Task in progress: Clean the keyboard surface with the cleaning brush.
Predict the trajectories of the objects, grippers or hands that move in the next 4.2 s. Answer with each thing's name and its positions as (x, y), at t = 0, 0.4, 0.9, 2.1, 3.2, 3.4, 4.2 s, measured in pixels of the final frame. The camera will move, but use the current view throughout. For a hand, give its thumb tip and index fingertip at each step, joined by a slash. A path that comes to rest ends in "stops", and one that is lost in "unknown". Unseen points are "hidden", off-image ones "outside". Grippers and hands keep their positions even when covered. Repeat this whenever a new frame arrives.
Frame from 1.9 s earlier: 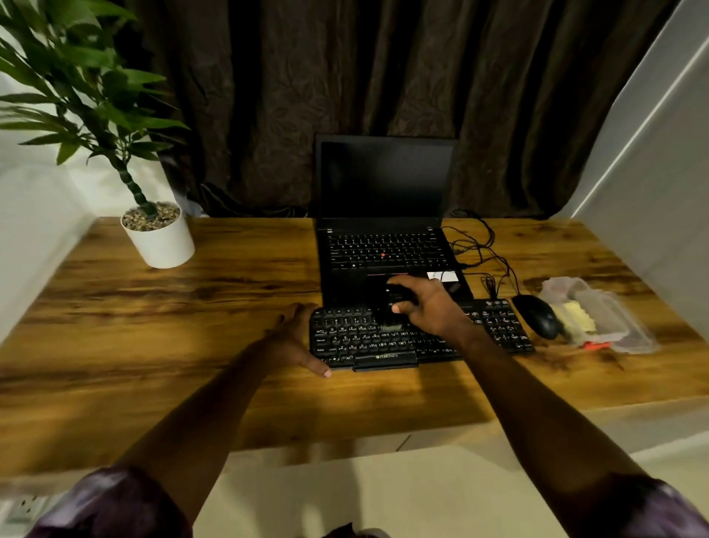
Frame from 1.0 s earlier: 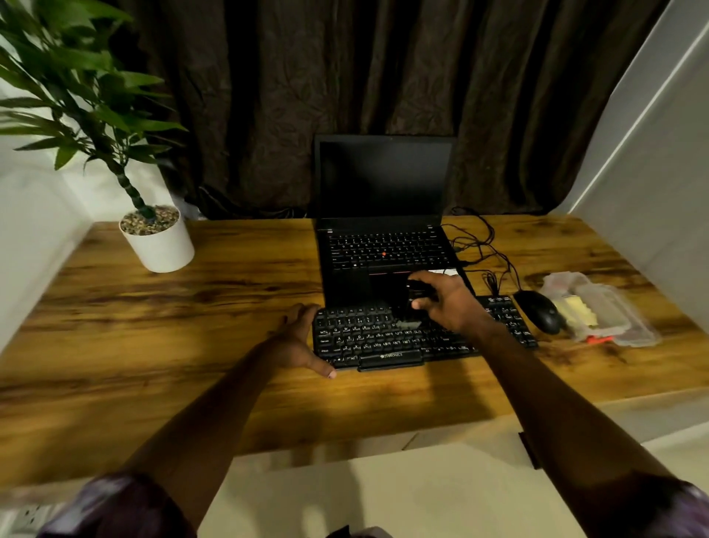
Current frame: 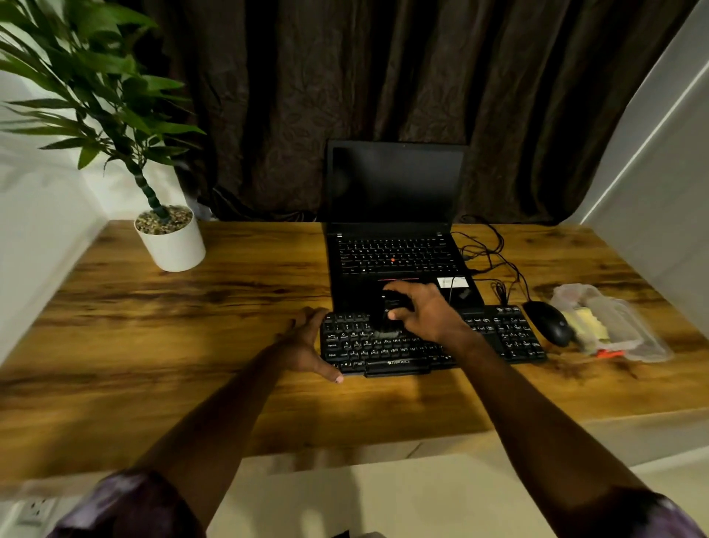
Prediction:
black cleaning brush: (389, 310) (360, 311) (360, 313) (338, 313) (346, 320) (332, 320) (369, 317)
right hand: (393, 316)/(381, 289) (363, 317)/(352, 291) (359, 319)/(347, 290) (340, 318)/(326, 294) (347, 322)/(336, 297) (332, 325)/(324, 302) (367, 321)/(359, 292)

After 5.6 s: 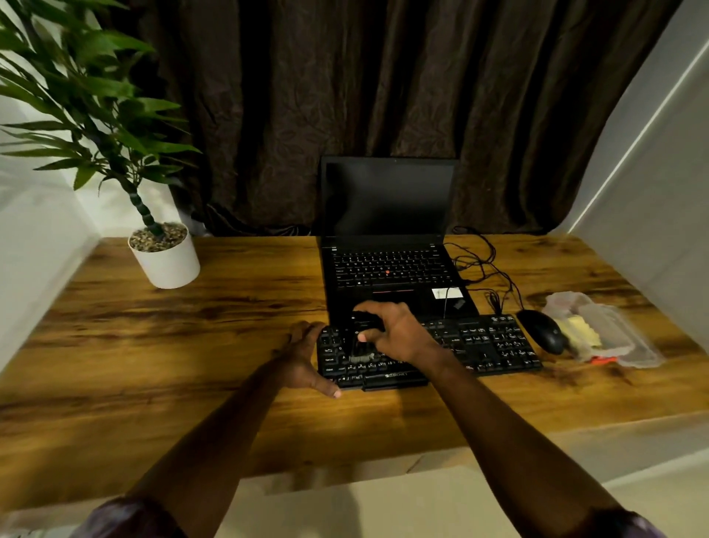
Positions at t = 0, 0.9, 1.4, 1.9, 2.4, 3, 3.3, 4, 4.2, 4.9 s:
black cleaning brush: (362, 333) (404, 328) (390, 329) (390, 327) (395, 329) (399, 329) (428, 327) (440, 327) (422, 329) (442, 325)
right hand: (359, 337)/(351, 309) (406, 331)/(395, 304) (389, 334)/(379, 303) (390, 332)/(379, 303) (400, 333)/(389, 310) (402, 334)/(390, 308) (431, 331)/(420, 304) (442, 331)/(431, 304) (428, 332)/(416, 304) (447, 330)/(437, 303)

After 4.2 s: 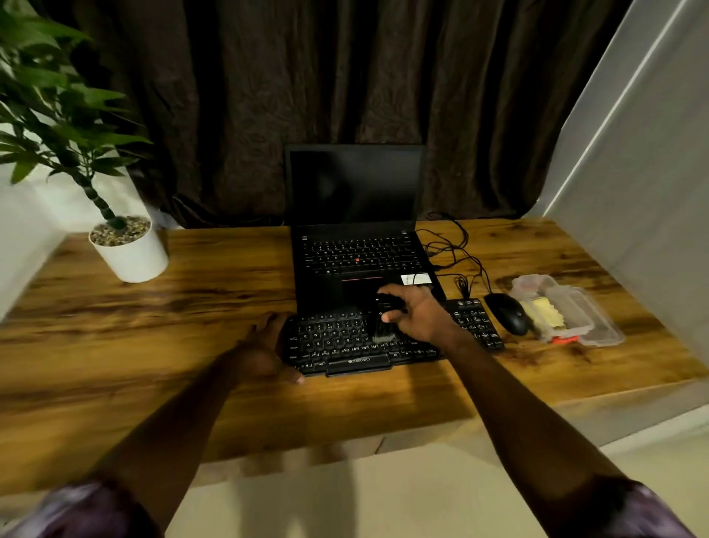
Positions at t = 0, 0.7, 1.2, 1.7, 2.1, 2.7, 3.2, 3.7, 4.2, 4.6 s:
black cleaning brush: (384, 315) (405, 311) (421, 313) (426, 314) (418, 316) (424, 319) (396, 320) (379, 320) (383, 322) (395, 321)
right hand: (389, 317)/(378, 291) (409, 315)/(399, 289) (421, 316)/(410, 289) (428, 319)/(417, 292) (425, 320)/(417, 296) (430, 323)/(420, 297) (398, 326)/(387, 301) (385, 326)/(371, 298) (382, 328)/(370, 296) (398, 324)/(388, 296)

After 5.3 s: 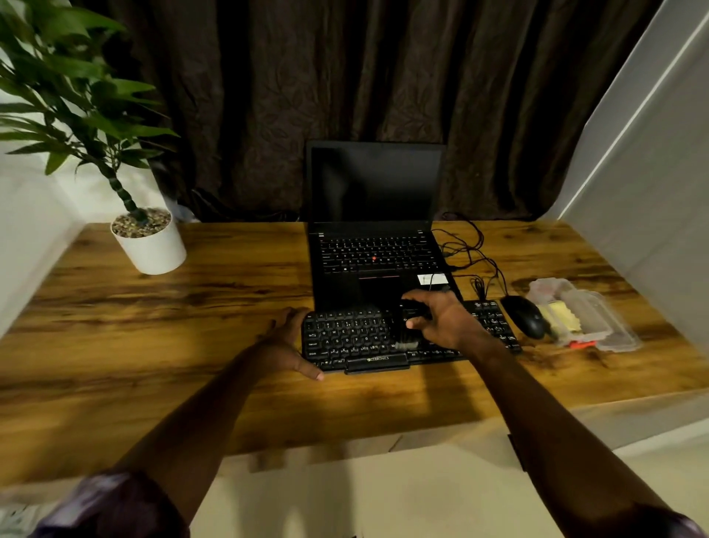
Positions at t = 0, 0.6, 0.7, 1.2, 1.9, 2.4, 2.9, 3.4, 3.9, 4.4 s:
black cleaning brush: (408, 322) (395, 321) (387, 321) (387, 321) (365, 327) (369, 325) (362, 326) (329, 328) (306, 330) (313, 332)
right hand: (409, 323)/(400, 295) (396, 323)/(387, 295) (388, 323)/(379, 297) (387, 324)/(377, 295) (363, 331)/(353, 300) (368, 330)/(358, 301) (360, 329)/(351, 299) (329, 332)/(318, 308) (307, 334)/(297, 309) (313, 338)/(305, 314)

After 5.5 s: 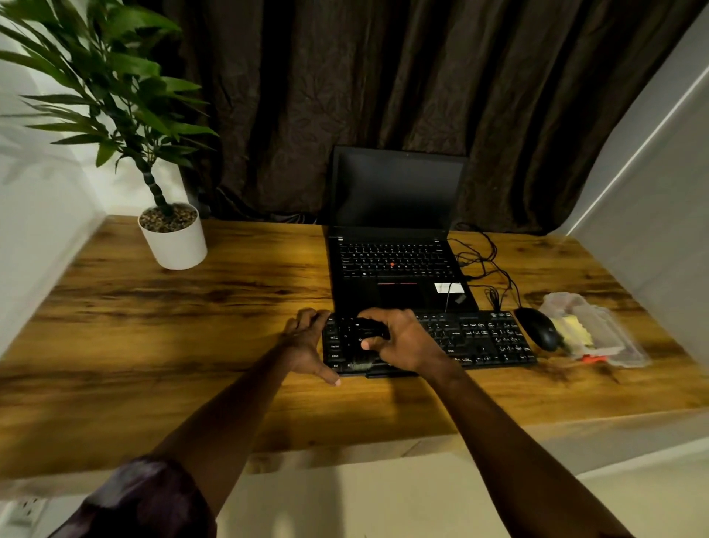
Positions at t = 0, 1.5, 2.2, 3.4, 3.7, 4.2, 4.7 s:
black cleaning brush: (361, 337) (402, 342) (415, 341) (452, 341) (484, 338) (478, 337) (473, 338)
left hand: (337, 384)/(326, 308) (350, 382)/(336, 308) (352, 382)/(337, 311) (353, 384)/(338, 313) (357, 383)/(338, 312) (355, 384)/(337, 311) (350, 384)/(336, 311)
right hand: (360, 343)/(354, 318) (406, 346)/(398, 316) (416, 347)/(407, 315) (451, 348)/(440, 317) (487, 344)/(482, 316) (479, 343)/(473, 312) (473, 341)/(468, 311)

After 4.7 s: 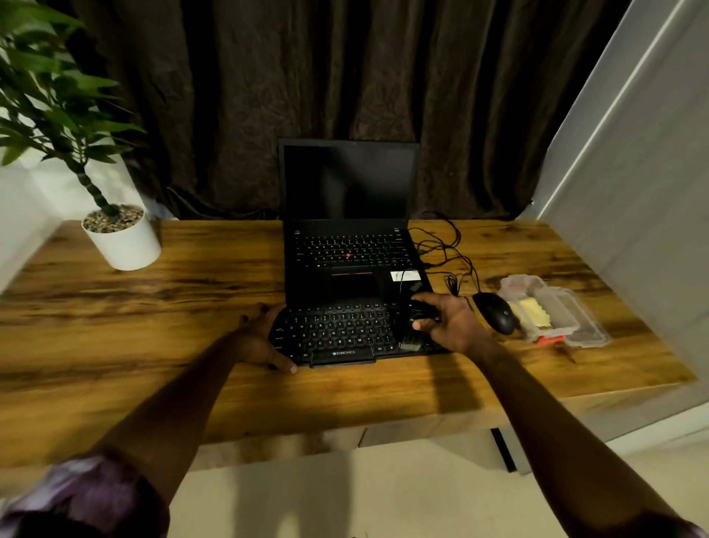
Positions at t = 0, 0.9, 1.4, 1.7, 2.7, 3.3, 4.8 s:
black cleaning brush: (415, 323) (426, 322) (376, 325) (394, 318) (373, 319) (315, 319) (339, 319)
right hand: (415, 326)/(411, 297) (429, 328)/(425, 299) (377, 329)/(369, 301) (394, 320)/(389, 292) (374, 323)/(374, 295) (308, 319)/(320, 295) (333, 311)/(347, 301)

